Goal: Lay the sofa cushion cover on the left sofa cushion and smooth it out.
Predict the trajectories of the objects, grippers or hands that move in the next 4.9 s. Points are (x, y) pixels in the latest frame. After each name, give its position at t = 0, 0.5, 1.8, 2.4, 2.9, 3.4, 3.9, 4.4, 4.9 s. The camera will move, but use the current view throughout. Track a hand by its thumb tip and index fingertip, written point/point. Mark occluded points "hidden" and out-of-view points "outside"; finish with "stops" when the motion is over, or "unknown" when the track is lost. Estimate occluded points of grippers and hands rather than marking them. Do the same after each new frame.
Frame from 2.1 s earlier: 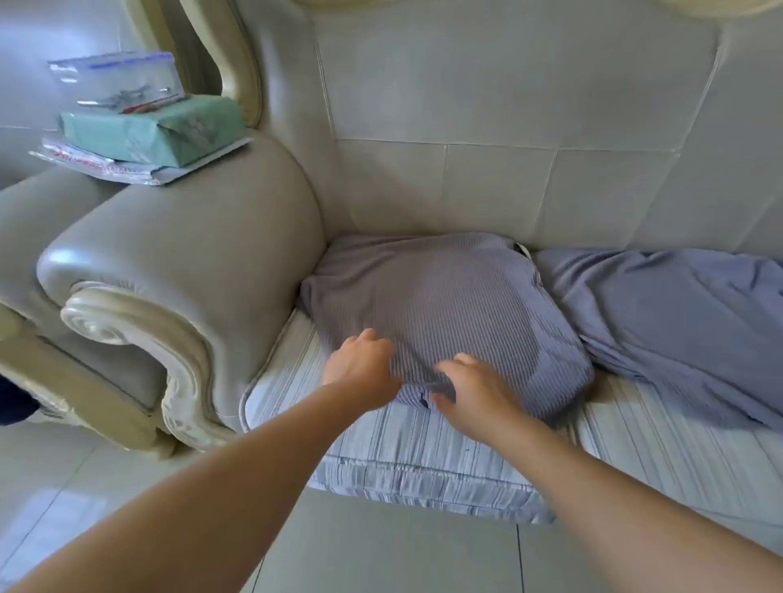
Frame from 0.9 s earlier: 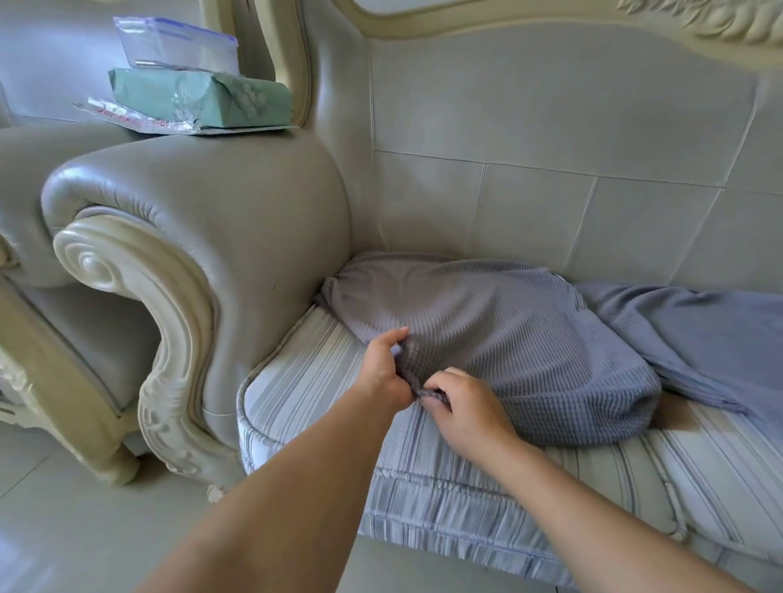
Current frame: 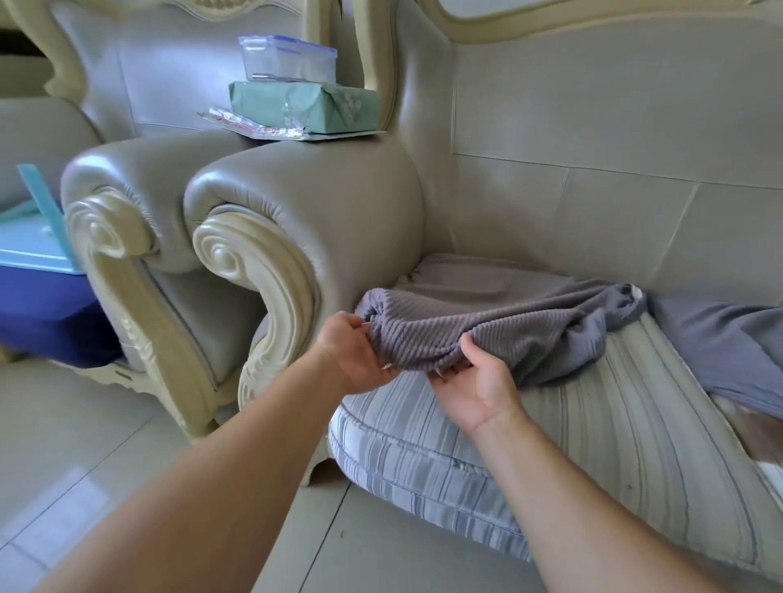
gray ribbed cushion cover: (502, 318) (457, 338) (538, 400) (551, 412) (550, 403) (555, 399) (540, 404) (552, 407) (550, 405)
left hand: (361, 326)/(396, 322) (305, 411)/(306, 414) (358, 469)/(375, 442) (418, 466)/(430, 447) (495, 498)/(503, 487) outside outside outside outside
right hand: (452, 334)/(442, 329) (349, 420)/(357, 418) outside/(715, 500) outside outside outside outside outside outside

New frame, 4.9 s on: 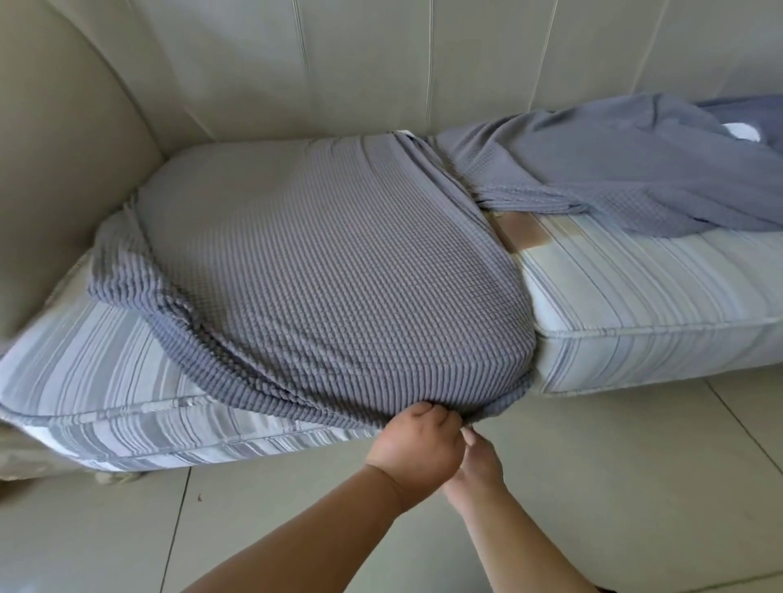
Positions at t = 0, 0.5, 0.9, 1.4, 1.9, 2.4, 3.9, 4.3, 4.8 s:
gray ribbed cushion cover: (330, 281) (319, 277) (317, 277) (320, 278) (329, 274) (317, 273) (252, 296) (255, 293) (248, 295)
left hand: (430, 463)/(432, 465) (444, 443)/(445, 455) (446, 472)/(456, 470) (455, 445)/(458, 438) (413, 397)/(417, 401) (196, 302)/(174, 298) outside/(33, 379) (41, 407)/(61, 417) (71, 450)/(70, 454)
right hand: (458, 434)/(449, 427) (515, 381)/(500, 392) (514, 394)/(507, 393) (497, 410)/(489, 400) (493, 407)/(490, 418) (216, 367)/(236, 350) outside (38, 493)/(10, 470) outside

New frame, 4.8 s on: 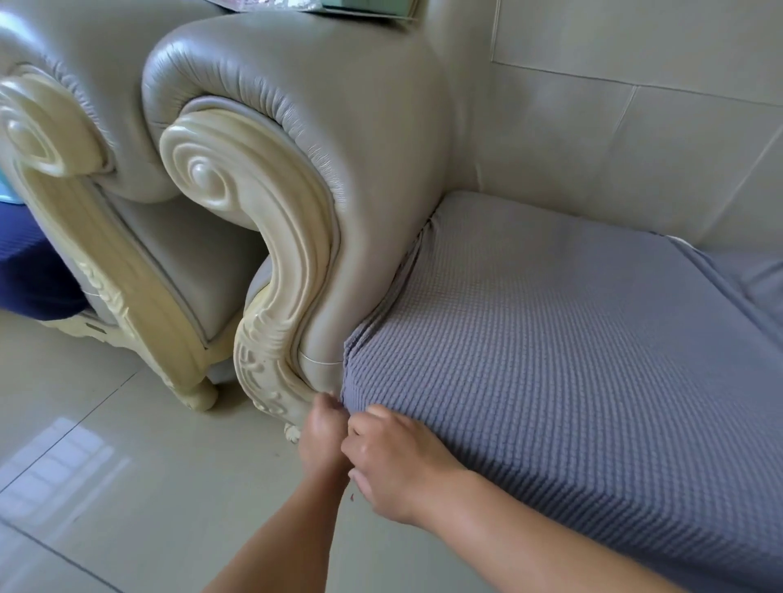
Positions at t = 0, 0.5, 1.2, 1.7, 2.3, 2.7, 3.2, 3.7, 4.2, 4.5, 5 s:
gray ribbed cushion cover: (569, 367) (593, 384) (640, 391) (633, 375) (576, 361) (585, 358) (587, 348) (578, 262) (548, 231) (544, 233) (543, 243)
left hand: (340, 416)/(340, 419) (339, 402)/(342, 409) (409, 358)/(394, 341) (456, 319)/(436, 314) (483, 293)/(425, 276) (493, 277)/(422, 284) (502, 284)/(425, 260) (471, 254)/(456, 258) (473, 274)/(423, 257) (473, 264)/(432, 265) (466, 285)/(416, 259)
right hand: (351, 453)/(344, 416) (430, 503)/(435, 497) (508, 442)/(513, 464) (502, 378)/(504, 350) (555, 354)/(563, 326) (563, 350)/(568, 329) (505, 328)/(507, 299) (474, 254)/(468, 254) (424, 244)/(420, 235) (417, 251)/(411, 244) (410, 261)/(402, 249)

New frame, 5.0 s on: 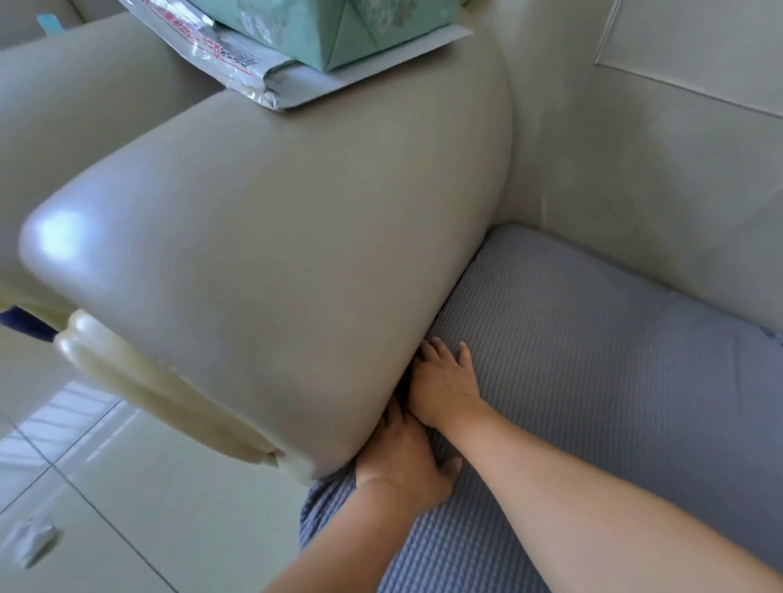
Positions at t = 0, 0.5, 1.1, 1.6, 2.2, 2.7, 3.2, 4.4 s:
gray ribbed cushion cover: (575, 410) (576, 457) (595, 495) (612, 511) (625, 467) (651, 441) (662, 391) (661, 363)
left hand: (455, 449)/(409, 382) (427, 558)/(382, 466) (399, 534)/(371, 472) (444, 526)/(427, 485) outside/(742, 528) outside outside outside
right hand: (404, 376)/(404, 343) (372, 448)/(367, 418) (369, 479)/(358, 434) (451, 459)/(459, 417) outside outside outside outside

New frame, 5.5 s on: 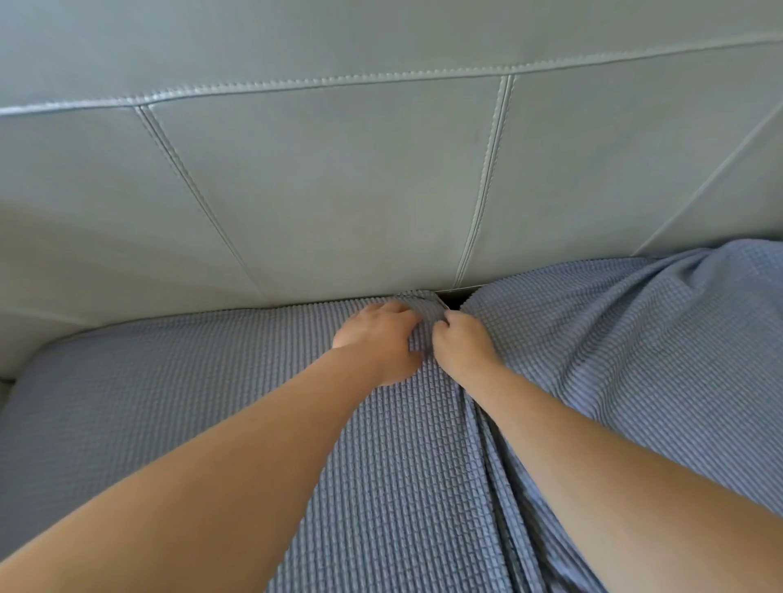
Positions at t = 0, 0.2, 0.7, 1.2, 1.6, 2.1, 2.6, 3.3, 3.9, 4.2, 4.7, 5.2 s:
gray ribbed cushion cover: (257, 440) (259, 435) (249, 438) (251, 445) (251, 447) (249, 449) (238, 479) (228, 493) (228, 535) (209, 565) stops
gray ribbed cushion cover: (661, 367) (661, 367) (661, 367) (661, 367) (661, 367) (661, 367) (661, 367) (661, 367) outside outside outside outside
left hand: (428, 347)/(424, 311) (438, 345)/(435, 301) (454, 384)/(458, 342) (477, 437)/(480, 403) (473, 478)/(486, 448) (484, 478)/(484, 440) (494, 526)/(488, 512) outside/(509, 558) outside outside outside outside
right hand: (447, 323)/(437, 337) (441, 309)/(436, 319) (452, 360)/(454, 377) (479, 426)/(478, 445) (475, 473)/(465, 471) (495, 472)/(476, 483) (509, 493)/(471, 509) (523, 578)/(494, 578) outside outside outside outside

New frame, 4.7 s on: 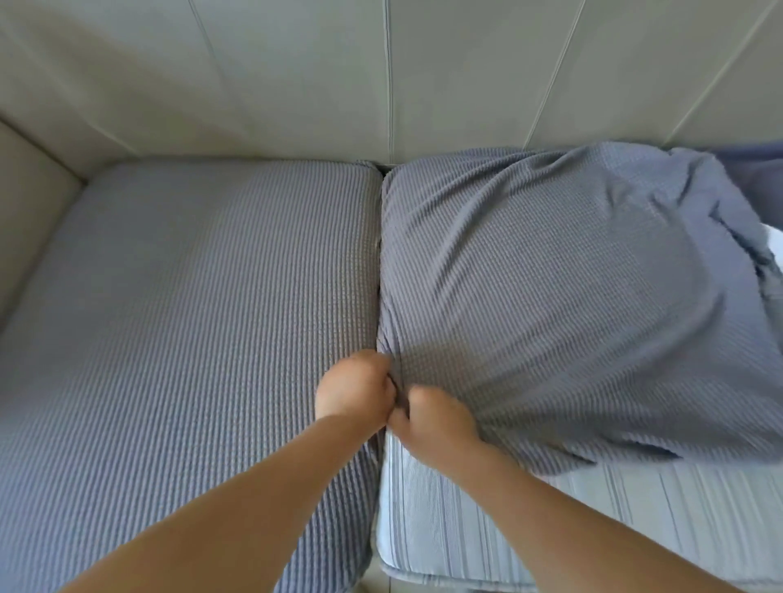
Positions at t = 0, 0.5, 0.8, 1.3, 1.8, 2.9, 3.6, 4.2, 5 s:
gray ribbed cushion cover: (581, 300) (578, 311) (568, 305) (562, 298) (531, 313) (524, 329) (489, 335) (479, 366) (460, 344)
left hand: (380, 372)/(380, 387) (385, 411)/(385, 416) (385, 412)/(398, 416) (396, 428)/(417, 439) (350, 510)/(373, 541) (379, 538)/(384, 535) (593, 545)/(562, 538) outside/(724, 557) outside
right hand: (393, 404)/(407, 413) (488, 431)/(484, 430) (525, 463)/(537, 478) (476, 428)/(469, 430) (472, 586)/(447, 573) (475, 590)/(491, 587) (591, 583)/(577, 573) outside/(774, 557) outside

